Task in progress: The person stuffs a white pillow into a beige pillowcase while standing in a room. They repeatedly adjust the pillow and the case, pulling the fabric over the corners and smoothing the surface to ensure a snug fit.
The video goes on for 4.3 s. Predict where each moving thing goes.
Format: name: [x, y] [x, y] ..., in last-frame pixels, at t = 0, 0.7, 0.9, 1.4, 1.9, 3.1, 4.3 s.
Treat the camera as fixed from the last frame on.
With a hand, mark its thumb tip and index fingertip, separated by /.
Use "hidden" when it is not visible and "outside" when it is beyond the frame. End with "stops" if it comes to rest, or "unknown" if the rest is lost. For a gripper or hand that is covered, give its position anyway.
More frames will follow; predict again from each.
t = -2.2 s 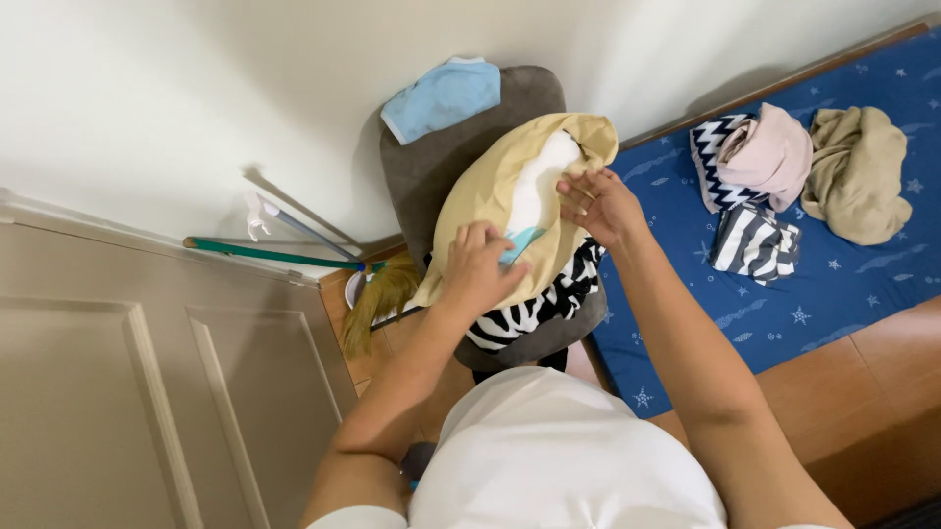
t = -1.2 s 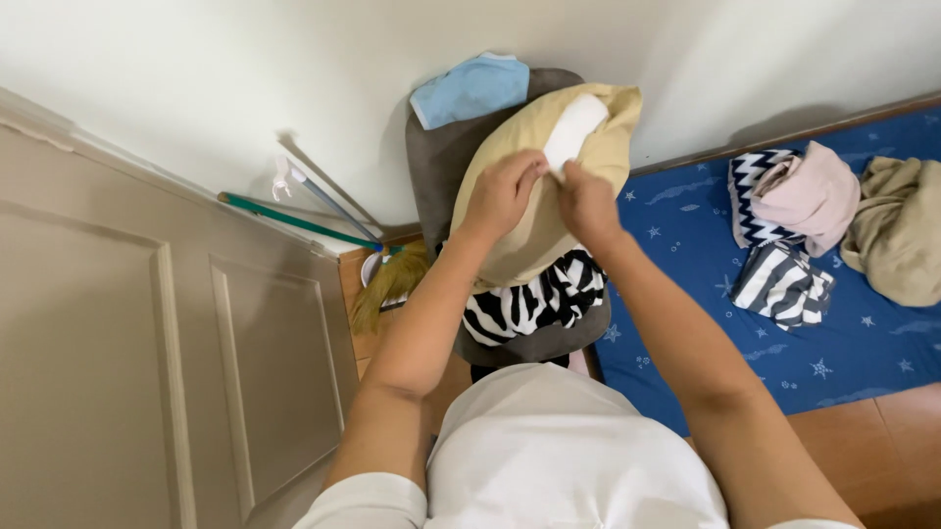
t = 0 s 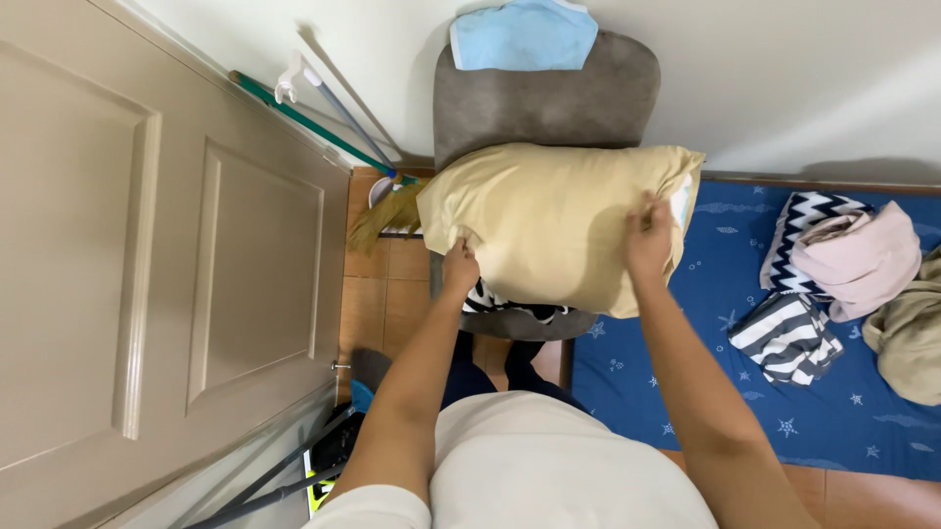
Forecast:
white pillow in beige pillowcase: [559, 223] [567, 225] [569, 216] [513, 259] [521, 256] [553, 248] [564, 214]
left hand: [470, 249]/[464, 236] [486, 239]/[486, 238] [496, 223]/[496, 222] [478, 245]/[474, 227] [468, 240]/[468, 240] [516, 234]/[514, 227] [515, 195]/[525, 179]
right hand: [630, 213]/[645, 192] [577, 268]/[581, 251] [599, 248]/[601, 246] [595, 242]/[597, 247] [547, 243]/[558, 246] [625, 206]/[623, 207] [547, 228]/[562, 211]

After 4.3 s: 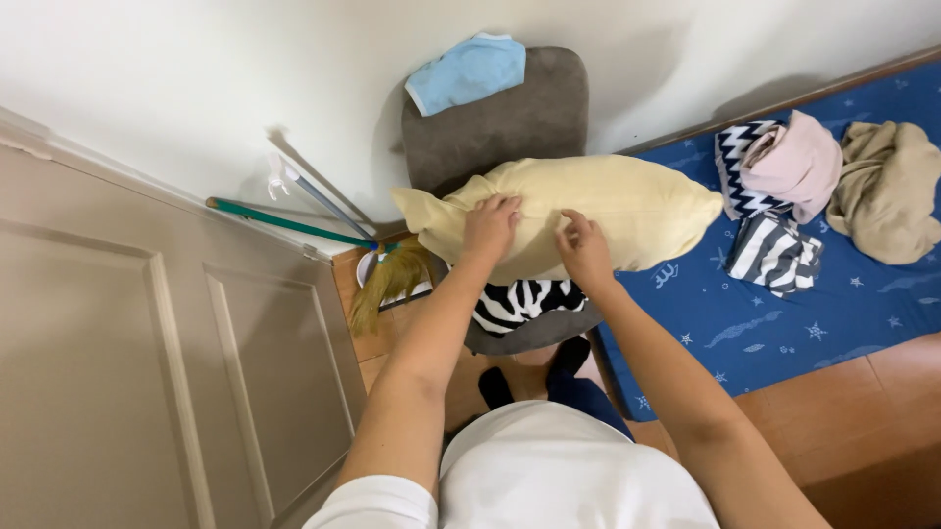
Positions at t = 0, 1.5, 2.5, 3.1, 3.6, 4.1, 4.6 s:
white pillow in beige pillowcase: [566, 215] [615, 223] [627, 239] [609, 249] [629, 216] [603, 233] [591, 223]
left hand: [517, 216]/[519, 199] [588, 188]/[588, 194] [614, 202]/[614, 197] [639, 207]/[647, 203] [648, 171]/[650, 164] [573, 196]/[573, 186] [539, 198]/[539, 194]
right hand: [557, 232]/[563, 213] [580, 213]/[583, 216] [636, 253]/[644, 239] [627, 252]/[620, 237] [657, 228]/[644, 216] [653, 225]/[643, 212] [611, 224]/[630, 208]

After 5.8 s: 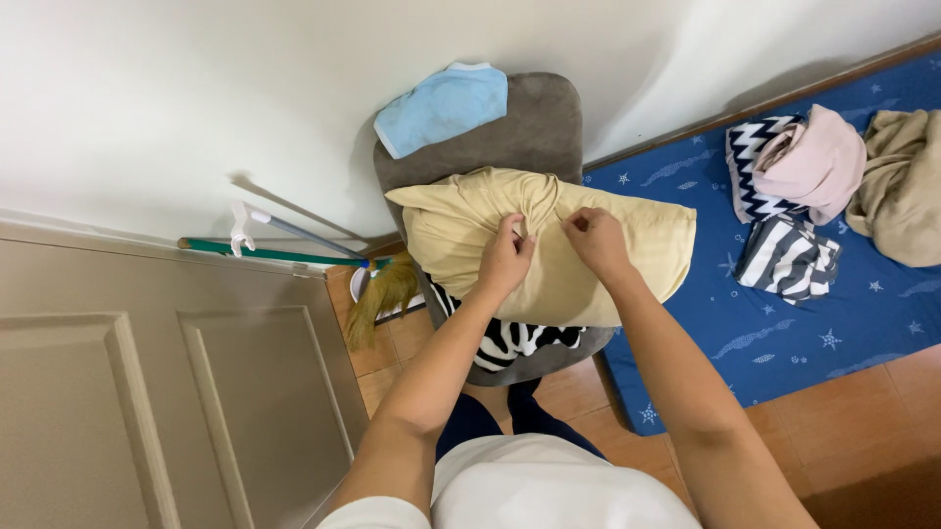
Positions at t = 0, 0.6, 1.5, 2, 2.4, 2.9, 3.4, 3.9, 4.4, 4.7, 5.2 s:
white pillow in beige pillowcase: [541, 244] [533, 241] [533, 244] [526, 249] [511, 249] [514, 252] [518, 250] [522, 251] [544, 246] [532, 257] [550, 230]
left hand: [536, 237]/[524, 218] [525, 238]/[516, 206] [531, 226]/[528, 211] [545, 219]/[543, 219] [546, 210]/[543, 210] [535, 220]/[542, 220] [554, 241]/[551, 236] [506, 209]/[497, 189] [490, 187]/[486, 188] [492, 185]/[488, 188] [527, 253]/[508, 233]
right hand: [564, 224]/[572, 223] [571, 209]/[589, 218] [616, 224]/[609, 226] [592, 224]/[571, 239] [604, 216]/[549, 235] [592, 220]/[545, 237] [546, 248]/[547, 247] [560, 235]/[554, 232] [624, 235]/[612, 237] [598, 253]/[578, 244] [644, 209]/[634, 204]

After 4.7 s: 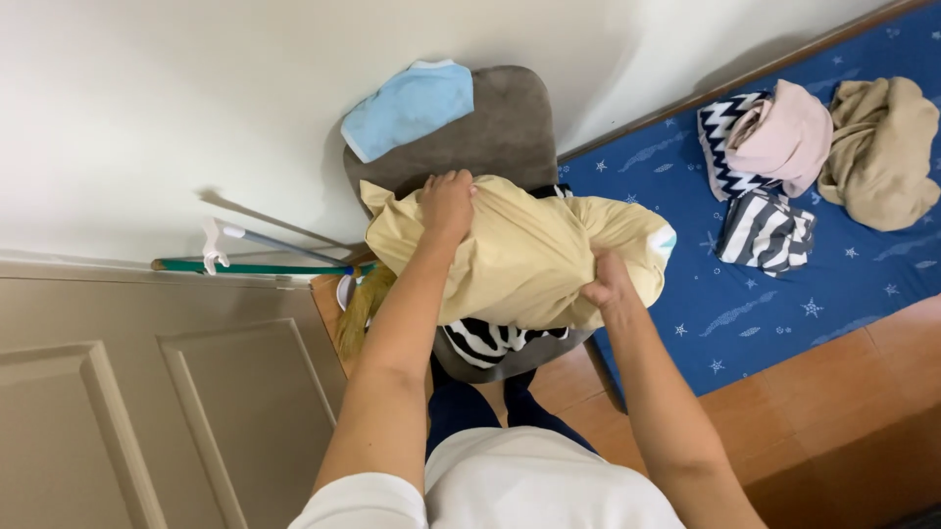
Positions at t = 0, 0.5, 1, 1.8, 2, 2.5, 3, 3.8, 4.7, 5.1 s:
white pillow in beige pillowcase: [518, 253] [534, 224] [531, 218] [523, 275] [529, 275] [522, 274] [529, 267] [514, 259] stops
left hand: [472, 182]/[467, 185] [511, 249]/[491, 230] [502, 243]/[501, 238] [522, 246]/[526, 242] [492, 251]/[494, 244] [465, 247]/[461, 239] [486, 232]/[482, 227] [485, 284]/[484, 277] [530, 314]/[513, 278] [523, 287]/[521, 280]
right hand: [583, 244]/[562, 236] [626, 197]/[615, 192] [579, 250]/[580, 253] [569, 255]/[566, 255] [571, 252]/[569, 251] [583, 236]/[565, 249] [572, 265]/[594, 269] [535, 285]/[542, 291] [587, 267]/[583, 270] [584, 307]/[584, 300]

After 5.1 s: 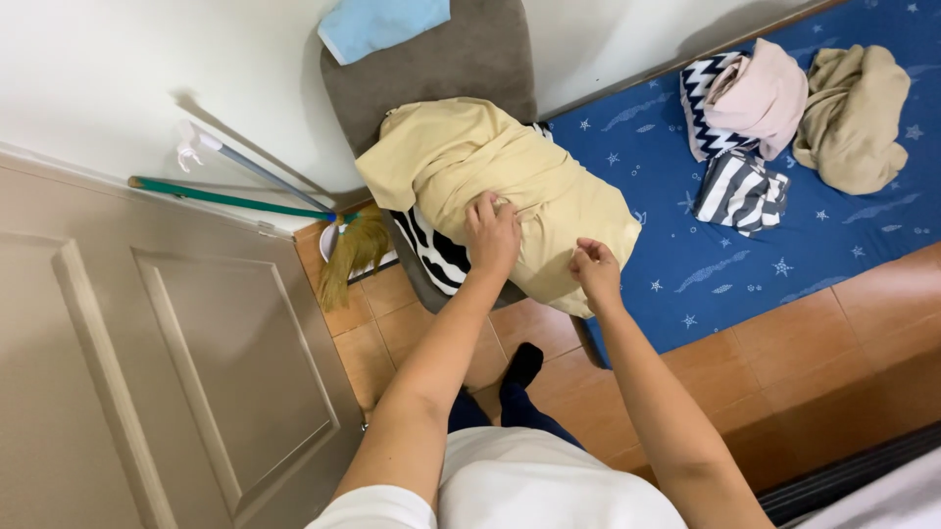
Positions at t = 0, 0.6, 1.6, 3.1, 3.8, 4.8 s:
white pillow in beige pillowcase: [503, 197] [508, 201] [517, 181] [507, 184] [541, 187] [560, 170]
left hand: [517, 220]/[515, 212] [532, 229]/[514, 205] [488, 171]/[493, 154] [439, 176]/[444, 153] [493, 148]/[488, 152] [520, 95]/[520, 100]
right hand: [579, 248]/[579, 241] [572, 245]/[570, 240] [592, 215]/[583, 204] [475, 211]/[478, 186] [504, 191]/[518, 159] [542, 178]/[532, 151]

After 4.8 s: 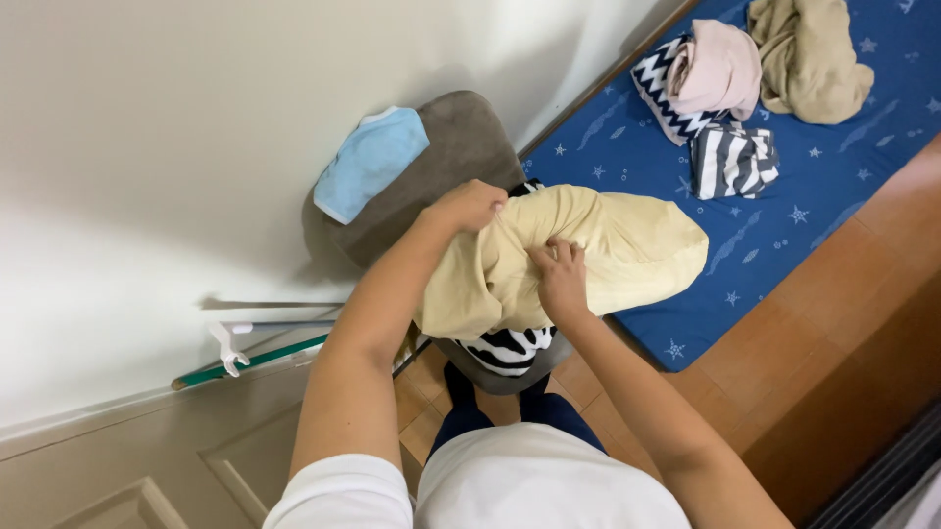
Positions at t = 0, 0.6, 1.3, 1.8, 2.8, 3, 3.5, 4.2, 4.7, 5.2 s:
white pillow in beige pillowcase: [559, 256] [566, 241] [574, 233] [561, 251] [550, 257] [546, 269] [535, 257] [510, 284] [498, 276] [490, 275]
left hand: [497, 205]/[498, 208] [524, 192]/[526, 191] [514, 207]/[515, 210] [548, 198]/[548, 199] [523, 288]/[512, 251] [536, 288]/[529, 249] [537, 276]/[529, 244] [503, 270]/[501, 275] [525, 264]/[528, 257] [558, 271]/[549, 260]
right hand: [546, 268]/[527, 249] [521, 241]/[530, 236] [583, 228]/[579, 235] [543, 262]/[538, 250] [600, 246]/[621, 231] [578, 242]/[603, 231] [618, 216]/[617, 219] [626, 244]/[636, 237] [615, 237]/[601, 235] [626, 213]/[601, 209]

